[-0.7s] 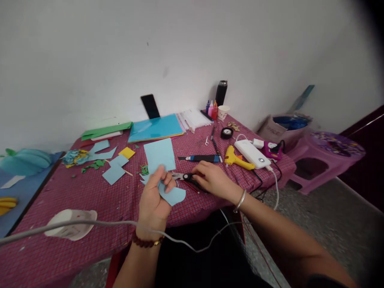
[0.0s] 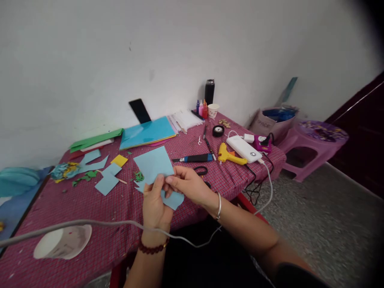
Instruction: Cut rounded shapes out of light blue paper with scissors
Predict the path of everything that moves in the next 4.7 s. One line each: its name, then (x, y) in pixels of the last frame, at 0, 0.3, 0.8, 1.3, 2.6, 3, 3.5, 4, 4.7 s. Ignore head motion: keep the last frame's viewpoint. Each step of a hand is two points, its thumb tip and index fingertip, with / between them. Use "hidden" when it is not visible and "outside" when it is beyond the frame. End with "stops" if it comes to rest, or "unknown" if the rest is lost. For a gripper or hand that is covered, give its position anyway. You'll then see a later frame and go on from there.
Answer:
light blue paper sheet: (155, 167) (156, 167) (157, 168) (144, 170) (149, 172) (148, 172) (147, 174) (148, 172) (154, 169)
black-handled scissors: (197, 173) (197, 173) (197, 173) (179, 179) (179, 190) (179, 189) (179, 191) (179, 189) (183, 186)
left hand: (164, 174)/(160, 180) (165, 174)/(160, 176) (166, 174)/(163, 182) (157, 176)/(148, 185) (159, 177)/(156, 183) (159, 177)/(156, 182) (157, 177)/(153, 184) (157, 176)/(153, 184) (162, 173)/(157, 178)
right hand: (165, 180)/(168, 183) (166, 177)/(170, 184) (167, 177)/(171, 186) (180, 178)/(179, 180) (181, 205)/(170, 186) (180, 205)/(170, 183) (181, 205)/(173, 186) (182, 204)/(173, 186) (186, 199)/(177, 183)

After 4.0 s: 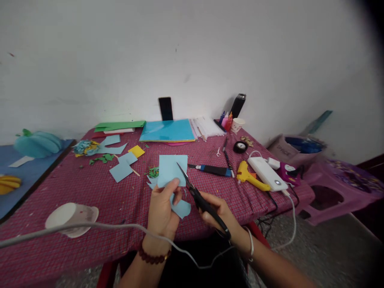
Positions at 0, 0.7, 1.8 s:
light blue paper sheet: (172, 172) (178, 170) (184, 169)
left hand: (180, 179)/(173, 186) (186, 177)/(178, 180) (188, 175)/(182, 173)
right hand: (202, 217)/(192, 194) (207, 213)/(195, 192) (214, 205)/(202, 204)

